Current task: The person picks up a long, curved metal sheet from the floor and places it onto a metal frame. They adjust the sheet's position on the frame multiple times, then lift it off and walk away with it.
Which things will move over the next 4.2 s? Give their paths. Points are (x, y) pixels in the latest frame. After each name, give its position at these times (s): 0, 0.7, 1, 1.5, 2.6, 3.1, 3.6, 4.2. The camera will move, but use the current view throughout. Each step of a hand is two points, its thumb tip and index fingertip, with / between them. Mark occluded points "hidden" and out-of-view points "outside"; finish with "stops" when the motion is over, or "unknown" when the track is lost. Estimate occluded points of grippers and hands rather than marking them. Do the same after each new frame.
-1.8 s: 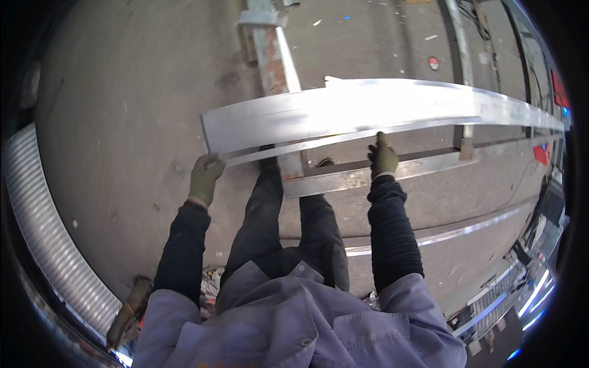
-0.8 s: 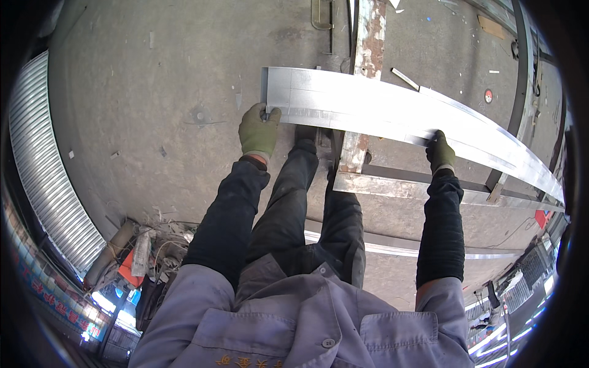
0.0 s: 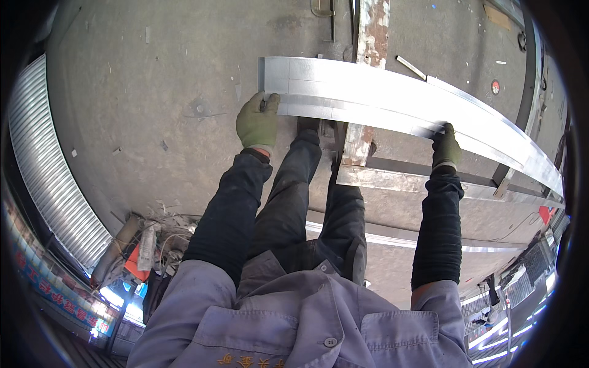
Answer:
long narrow steel ruler strip: (398, 119) (402, 119) (408, 120) (409, 120) (402, 118) (399, 116) (410, 123) (411, 126)
left hand: (276, 97)/(266, 96) (267, 95)/(261, 94) (266, 94)/(257, 92) (263, 94)/(255, 92) (260, 91)/(250, 91) (259, 89)/(248, 90) (272, 93)/(262, 94) (285, 94)/(272, 92)
right hand: (441, 128)/(440, 126) (433, 124)/(430, 130) (442, 122)/(432, 132) (440, 122)/(431, 131) (433, 115)/(424, 128) (437, 116)/(426, 126) (438, 122)/(430, 134) (444, 124)/(437, 138)

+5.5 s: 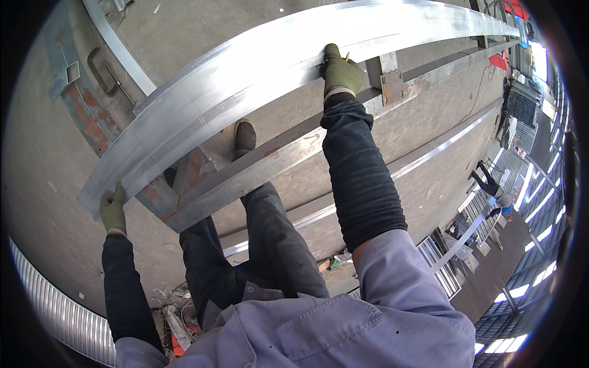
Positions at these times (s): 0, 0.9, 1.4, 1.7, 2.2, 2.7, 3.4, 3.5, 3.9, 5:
long narrow steel ruler strip: (253, 98) (198, 131) (173, 146) (166, 146) (152, 156) (150, 158) (176, 142) (179, 140) (166, 158) (230, 113)
small thin scribing tool: (347, 57) (157, 146) (97, 198) (103, 199) hidden hidden hidden hidden hidden hidden
left hand: (119, 184)/(116, 201) (129, 179)/(127, 192) (142, 171)/(137, 168) (138, 164)/(137, 159) (123, 173)/(125, 163) (123, 179)/(125, 167) (148, 181)/(133, 177) (147, 180)/(132, 176) (142, 180)/(130, 180) (133, 183)/(118, 188)
right hand: (330, 46)/(334, 65) (301, 66)/(295, 75) (95, 196)/(98, 186) (102, 198)/(104, 192) (103, 197)/(106, 191) (103, 199)/(105, 194) (118, 182)/(120, 174) (118, 183)/(120, 174) (136, 156)/(139, 153) (310, 53)/(309, 55)

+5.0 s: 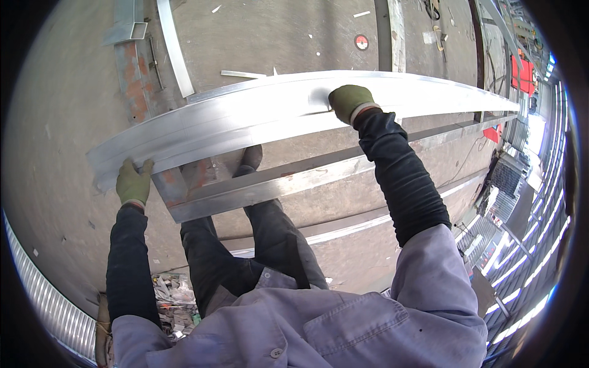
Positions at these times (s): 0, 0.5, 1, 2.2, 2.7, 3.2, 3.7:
long narrow steel ruler strip: (258, 131) (258, 133) (260, 135) (247, 121) (356, 194) (414, 189) (440, 151)
small thin scribing tool: hidden hidden hidden (367, 230) (365, 248) (363, 261) hidden
left hand: (150, 162)/(131, 161) (147, 164)/(129, 162) (143, 164)/(126, 163) (147, 159)/(140, 151) (231, 243)/(219, 236) (321, 240)/(305, 230) (366, 197)/(354, 190)
right hand: (342, 105)/(340, 105) (374, 105)/(371, 105) (393, 105)/(391, 105) (370, 234)/(368, 232) (326, 282)/(324, 279) (362, 265)/(358, 264) (422, 202)/(414, 200)

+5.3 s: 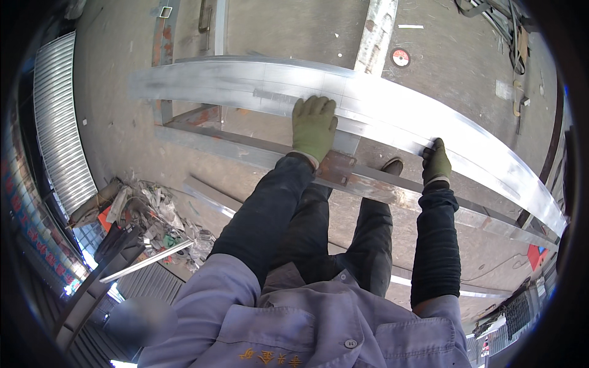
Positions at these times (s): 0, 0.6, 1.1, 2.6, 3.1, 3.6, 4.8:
long narrow steel ruler strip: (400, 136) (389, 132) (385, 131) (396, 140) stops
left hand: (336, 120)/(334, 106) (282, 101)/(241, 98) (276, 102)/(244, 94) (260, 99)/(233, 96) (263, 97)/(235, 93) (261, 96)/(234, 93) (270, 99)/(238, 94)
right hand: (437, 136)/(428, 144) (434, 137)/(425, 147) (433, 137)/(423, 148) (422, 135)/(409, 147) (426, 137)/(415, 148) stops

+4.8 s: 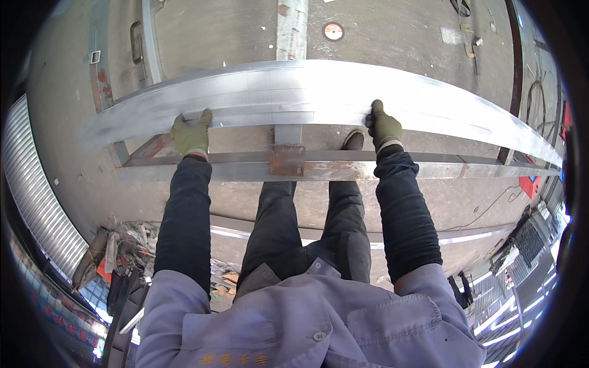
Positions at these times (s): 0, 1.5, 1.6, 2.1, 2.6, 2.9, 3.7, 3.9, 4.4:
long narrow steel ruler strip: (345, 114) (329, 112) (328, 112) (341, 109) (348, 114) (342, 114) stops
left hand: (208, 112)/(179, 117) (215, 112)/(184, 116) (216, 112)/(185, 116) (220, 111)/(189, 112) (205, 113)/(179, 115) (200, 112)/(175, 113) (240, 108)/(224, 115) (263, 108)/(244, 117) (260, 105)/(241, 112)
right hand: (374, 101)/(365, 120) (382, 100)/(375, 120) (382, 100)/(375, 120) (383, 103)/(378, 121) (369, 102)/(364, 117) (366, 101)/(360, 117) (368, 100)/(359, 119) stops

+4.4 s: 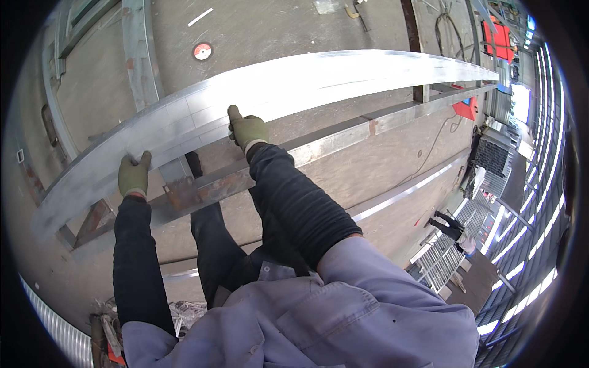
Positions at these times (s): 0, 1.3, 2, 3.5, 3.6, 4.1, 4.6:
long narrow steel ruler strip: (219, 131) (304, 148) (468, 328) (399, 198) (381, 187) (277, 125) (50, 204)
left hand: (147, 153)/(136, 164) (127, 241)/(117, 233) unknown
right hand: (233, 106)/(233, 130) (375, 113)/(356, 112) (500, 200)/(502, 186) (405, 158)/(393, 158) (392, 156)/(379, 158) (258, 161)/(243, 164) (142, 265)/(145, 247)

